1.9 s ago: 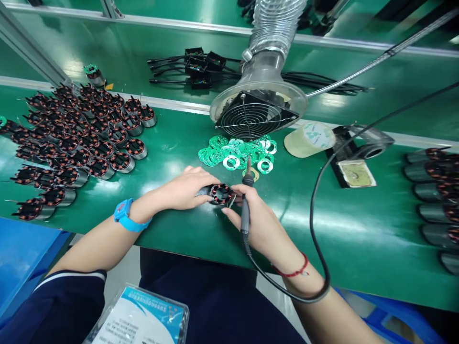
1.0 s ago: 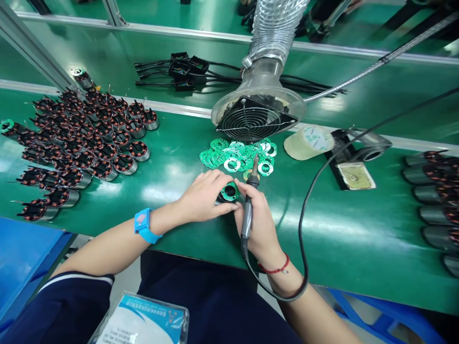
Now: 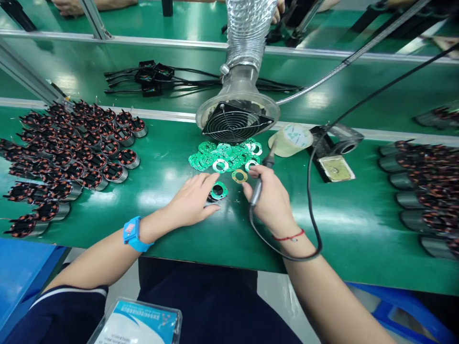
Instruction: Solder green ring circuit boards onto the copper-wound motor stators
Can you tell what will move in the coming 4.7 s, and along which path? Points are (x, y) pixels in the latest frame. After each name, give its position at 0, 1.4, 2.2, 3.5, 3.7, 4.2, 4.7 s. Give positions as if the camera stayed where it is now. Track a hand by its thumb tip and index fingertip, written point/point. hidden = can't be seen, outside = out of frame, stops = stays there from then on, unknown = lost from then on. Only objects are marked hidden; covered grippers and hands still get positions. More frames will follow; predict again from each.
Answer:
soldering iron: (258, 185) (242, 203) (261, 203) (229, 207) (237, 206) (264, 214) (244, 201)
green ring circuit board: (218, 191) (210, 186) (213, 186) (211, 191) stops
left hand: (217, 205)/(220, 177) (201, 182)/(200, 186) (198, 183)/(199, 186) (204, 187)/(204, 190) (201, 186)/(202, 190) stops
right hand: (243, 185)/(246, 171) (226, 193)/(223, 175) (243, 199)/(243, 182) (215, 198)/(210, 185) (220, 199)/(218, 182) (239, 205)/(233, 200) (228, 196)/(231, 173)

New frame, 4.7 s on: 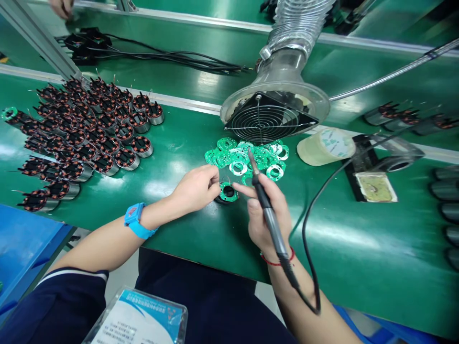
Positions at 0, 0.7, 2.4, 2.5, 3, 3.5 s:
soldering iron: (267, 210) (247, 204) hidden (288, 226) (253, 202) (242, 209)
left hand: (213, 185)/(214, 188) (215, 188)/(216, 192) (211, 182)/(211, 188) (211, 182)/(211, 188) (215, 195)/(221, 178) (225, 202)/(228, 185)
right hand: (247, 201)/(256, 176) (222, 202)/(234, 174) unknown

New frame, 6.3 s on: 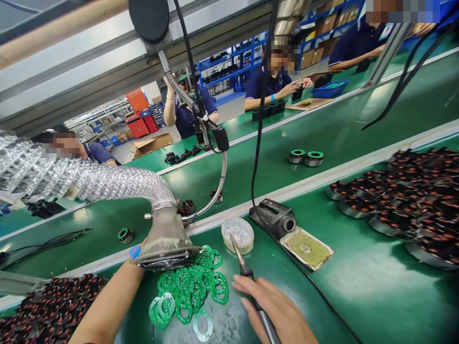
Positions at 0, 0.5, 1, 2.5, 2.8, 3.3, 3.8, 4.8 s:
soldering iron: (260, 308) (262, 307) (275, 321) (277, 339) (243, 322) (233, 339) outside outside
copper-wound motor stator: hidden hidden hidden hidden (117, 270) outside outside outside
right hand: (251, 297)/(236, 280) (254, 295)/(239, 279) (252, 302)/(240, 281) (248, 308)/(234, 288) (228, 315)/(218, 299) (226, 342)/(209, 316) outside outside

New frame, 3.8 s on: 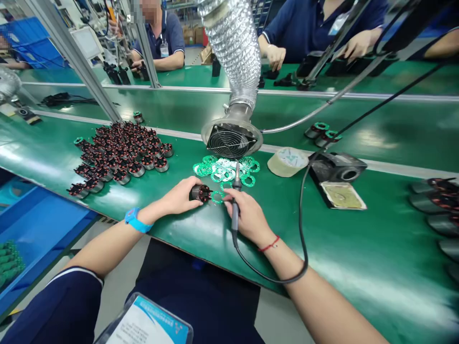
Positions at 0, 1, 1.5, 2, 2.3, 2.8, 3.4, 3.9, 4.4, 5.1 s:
soldering iron: (235, 205) (269, 209) (267, 207) (267, 208) (268, 210) (246, 211) (231, 197) (230, 210) (219, 200) (230, 207)
copper-wound motor stator: (200, 193) (205, 195) (206, 197) (207, 197) (206, 198) (204, 196) (204, 199) (206, 203) (208, 195) (209, 199)
green ring circuit board: (217, 197) (217, 197) (217, 197) (217, 197) (217, 197) (217, 197) (226, 213) (229, 215) (224, 200) (219, 206)
left hand: (200, 201)/(204, 186) (209, 204)/(210, 188) (210, 204)/(211, 189) (209, 205)/(211, 190) (209, 204)/(212, 190) (207, 204)/(208, 190) (205, 209)/(208, 194) (198, 196)/(201, 198) (205, 202)/(211, 192) (212, 205)/(219, 196)
right hand: (227, 202)/(220, 190) (243, 201)/(240, 202) (244, 200)/(240, 202) (244, 201)/(240, 203) (244, 201)/(241, 197) (233, 203)/(226, 194) (217, 192)/(223, 182) (209, 210)/(221, 195) (206, 198)/(209, 182) (219, 205)/(225, 188)

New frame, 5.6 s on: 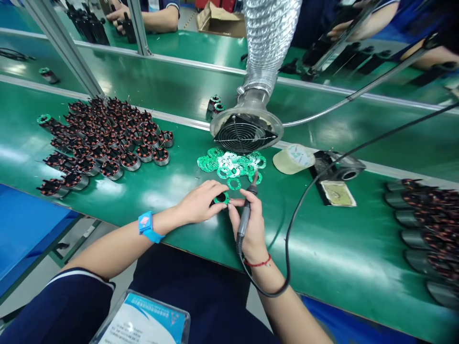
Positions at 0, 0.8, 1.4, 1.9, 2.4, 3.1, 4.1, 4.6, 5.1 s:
soldering iron: (246, 210) (224, 198) (254, 207) (257, 212) (223, 205) (224, 205) (259, 217) (242, 208) (228, 201)
copper-wound motor stator: (219, 199) (209, 193) (210, 193) (211, 194) (209, 193) (208, 192) (208, 195) (209, 195) (212, 191)
left hand: (225, 205)/(230, 192) (207, 189)/(206, 190) (203, 186)/(202, 188) (203, 186)/(203, 188) (205, 185)/(203, 187) (207, 188)/(206, 190) (201, 191)/(201, 191) (200, 192)/(201, 193) (205, 193)/(203, 190)
right hand: (230, 205)/(239, 191) (206, 200)/(212, 178) (237, 201)/(236, 186) (242, 207)/(236, 199) (211, 200)/(210, 177) (209, 202)/(212, 179) (240, 213)/(233, 203) unknown

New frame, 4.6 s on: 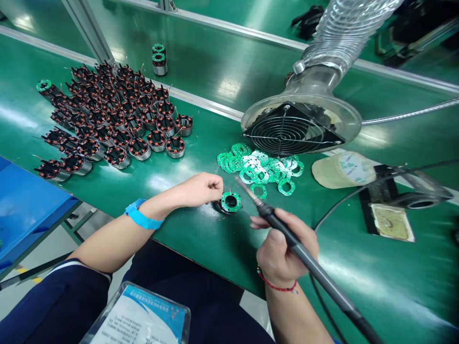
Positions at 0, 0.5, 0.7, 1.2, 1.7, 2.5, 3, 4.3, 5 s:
soldering iron: (271, 230) (253, 216) (259, 217) (247, 224) (252, 222) (298, 247) hidden (254, 219) (248, 217)
copper-wound motor stator: (227, 204) (233, 199) (235, 198) (227, 202) (228, 200) (227, 201) (227, 200) (230, 205) (231, 197)
left hand: (217, 197)/(219, 199) (223, 199)/(221, 195) (219, 201)/(221, 204) (225, 197)/(223, 199) (224, 189)/(221, 192) (222, 189)/(217, 193) (222, 188)/(218, 192) (226, 211)/(240, 197) (226, 207)/(239, 187)

